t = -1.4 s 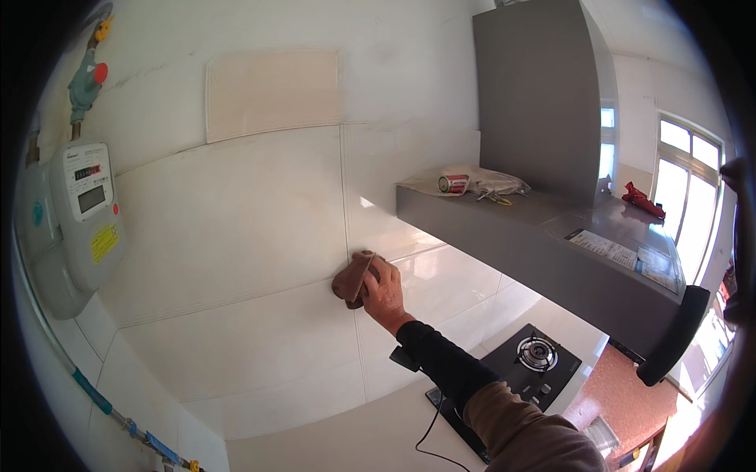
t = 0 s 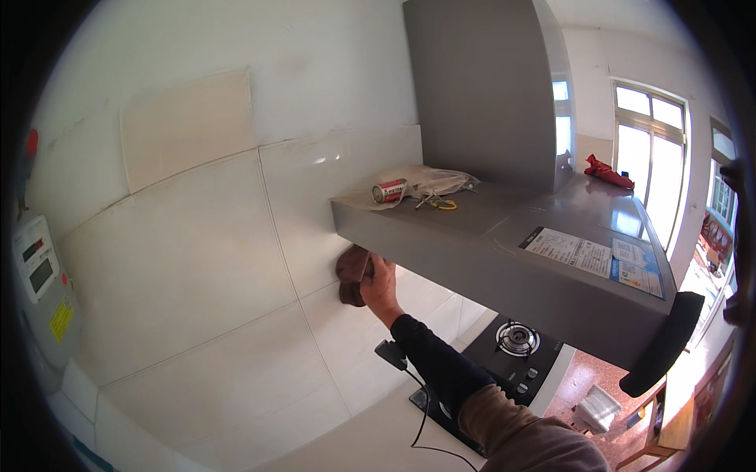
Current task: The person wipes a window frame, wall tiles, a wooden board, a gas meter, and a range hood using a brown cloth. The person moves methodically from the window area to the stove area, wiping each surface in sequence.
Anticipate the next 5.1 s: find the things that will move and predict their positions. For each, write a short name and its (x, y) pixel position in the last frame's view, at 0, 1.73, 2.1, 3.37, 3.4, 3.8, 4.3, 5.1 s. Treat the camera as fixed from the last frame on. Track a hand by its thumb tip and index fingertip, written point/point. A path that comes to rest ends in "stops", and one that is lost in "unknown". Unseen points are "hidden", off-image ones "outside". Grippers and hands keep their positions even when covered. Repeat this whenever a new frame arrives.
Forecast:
brown cloth: (352, 274) (359, 249) (386, 241) (325, 335) (325, 340) (329, 381) (333, 401) (367, 409)
right hand: (368, 272)/(366, 248) (363, 257)/(375, 232) (388, 234)/(396, 216) (331, 335)/(323, 328) (329, 341)/(322, 336) (332, 383)/(324, 379) (343, 401)/(331, 399) (374, 391)/(356, 393)

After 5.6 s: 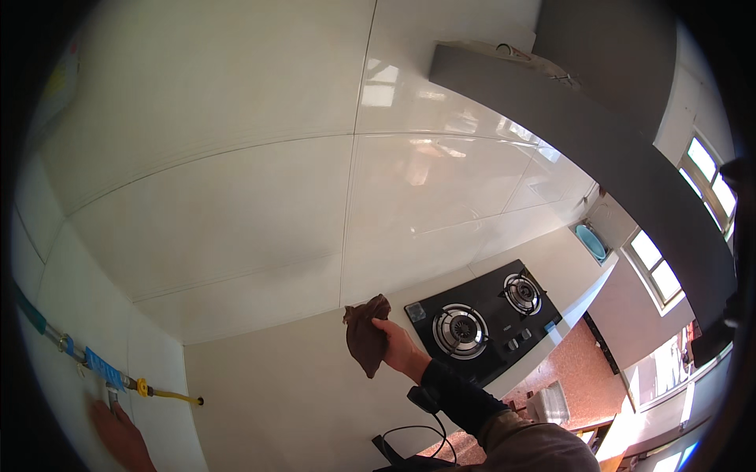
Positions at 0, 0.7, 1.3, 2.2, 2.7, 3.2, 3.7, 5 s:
brown cloth: (366, 334) (365, 374) (369, 396) (427, 242) (444, 153) (489, 99) (691, 233) (493, 116)
left hand: (110, 406)/(96, 401) (293, 418)/(265, 383) (359, 408)/(350, 378) (418, 239)/(405, 196) (439, 148)/(410, 106) (495, 95)/(479, 66) (657, 278)/(708, 225) (493, 124)/(481, 90)
right hand: (374, 319)/(356, 315) (368, 368)/(357, 362) (377, 413)/(373, 395) (699, 280)/(716, 239) (717, 267)/(709, 217) (711, 266)/(702, 219) (699, 244)/(709, 223) (701, 245)/(709, 222)

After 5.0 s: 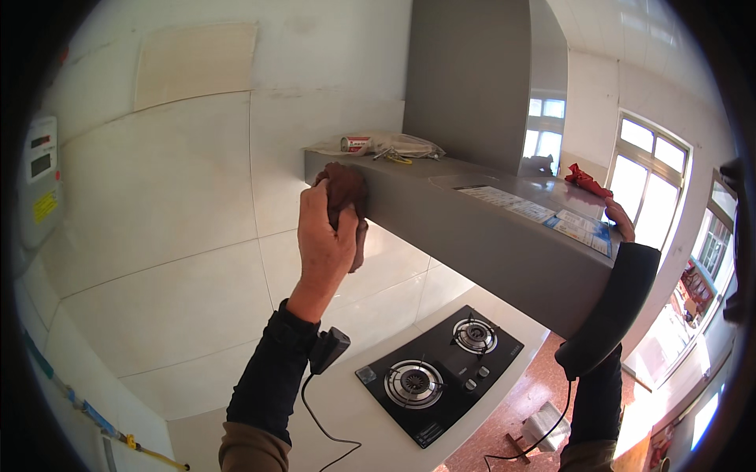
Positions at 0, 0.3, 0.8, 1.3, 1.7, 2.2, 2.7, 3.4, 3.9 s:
brown cloth: (345, 203) (400, 221) (500, 281) (484, 273) (484, 259) (349, 195) (366, 194) (311, 180) (321, 309)
left hand: (345, 210)/(331, 185) (406, 249)/(389, 207) (493, 333)/(523, 279) (462, 312)/(500, 260) (479, 300)/(496, 248) (347, 194)/(329, 163) (358, 202)/(351, 165) (309, 172)/(308, 156) (317, 300)/(308, 289)
right hand: (602, 232)/(609, 204) (588, 224)/(600, 203) (618, 248)/(601, 208) (613, 246)/(600, 207) (618, 246)/(600, 207) (622, 246)/(598, 207) (611, 234)/(600, 201) (594, 229)/(608, 208) (630, 229)/(641, 212)

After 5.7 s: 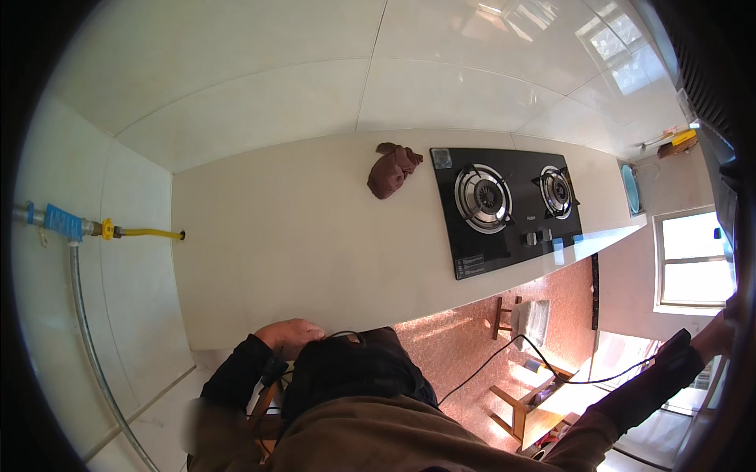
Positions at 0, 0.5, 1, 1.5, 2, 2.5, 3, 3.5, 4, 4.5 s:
brown cloth: (392, 170) (392, 170) (392, 170) (392, 170) (393, 162) (409, 150) (385, 165) (409, 154) (260, 194) (350, 160)
left hand: (320, 336)/(322, 339) (298, 316)/(297, 322) (280, 295)/(270, 292) (282, 303)/(270, 295) (283, 306)/(271, 297) (282, 307)/(271, 298) (280, 309)/(269, 301) (285, 310)/(274, 301) (289, 310)/(278, 300) (294, 308)/(283, 296)

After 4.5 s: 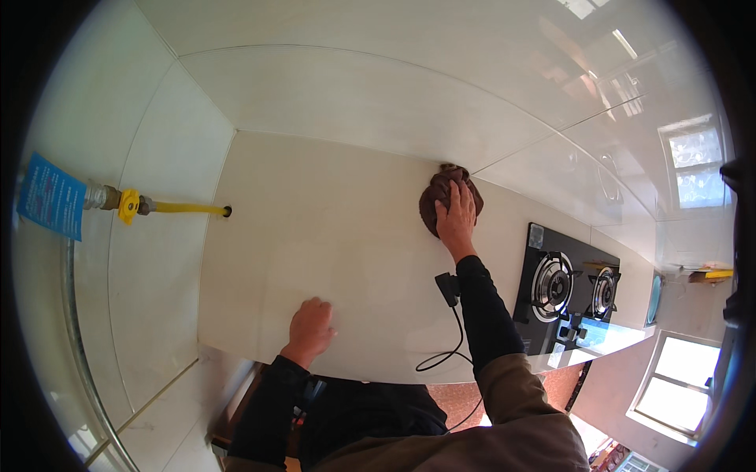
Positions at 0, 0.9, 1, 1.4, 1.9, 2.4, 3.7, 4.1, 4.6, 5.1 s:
brown cloth: (451, 201) (322, 218) (321, 213) (267, 166) (248, 159) (306, 196) (345, 241) (220, 295) (283, 317) (241, 330)
left hand: (332, 332)/(325, 318) (347, 276)/(339, 255) (350, 250)/(347, 221) (293, 178)/(285, 159) (268, 157)/(263, 139) (324, 217)/(325, 195) (360, 275)/(364, 251) (243, 306)/(227, 288) (306, 337)/(296, 318) (269, 341)/(253, 323)
right hand: (433, 203)/(450, 180) (434, 233)/(449, 211) (436, 236)/(450, 213) (437, 238)/(451, 214) (438, 238)/(451, 215) (438, 234)/(452, 211) (436, 230)/(450, 208) unknown

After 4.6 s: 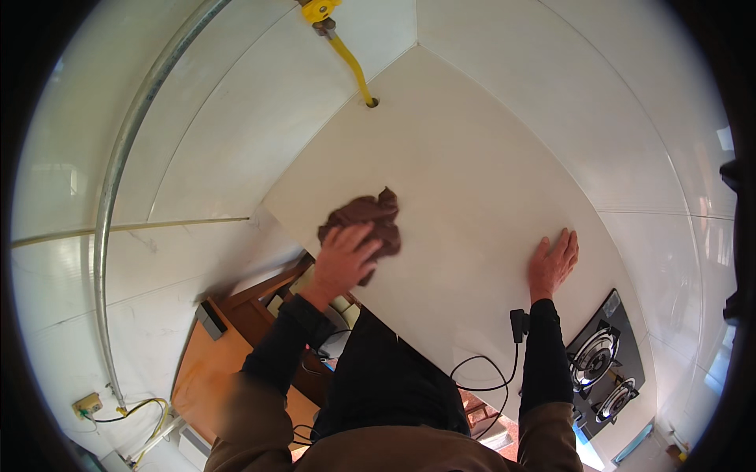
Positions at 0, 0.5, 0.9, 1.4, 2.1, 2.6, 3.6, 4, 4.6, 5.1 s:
brown cloth: (363, 231) (311, 220) (420, 253) (375, 213) (477, 135) (534, 174) (520, 168) (587, 244) (566, 265) (557, 272)
left hand: (369, 263)/(373, 239) (330, 246)/(328, 220) (422, 296)/(442, 277) (394, 239)/(395, 203) (497, 162)/(503, 131) (511, 184)/(522, 159) (424, 162)/(428, 138) stops
right hand: (545, 241)/(567, 229) (544, 240)/(566, 229) (543, 240)/(565, 229) (542, 242)/(564, 231) (537, 246)/(561, 233) (537, 247)/(561, 234) (503, 173)/(519, 154) (577, 245)/(591, 234) (541, 279)/(557, 267) (528, 284)/(545, 271)

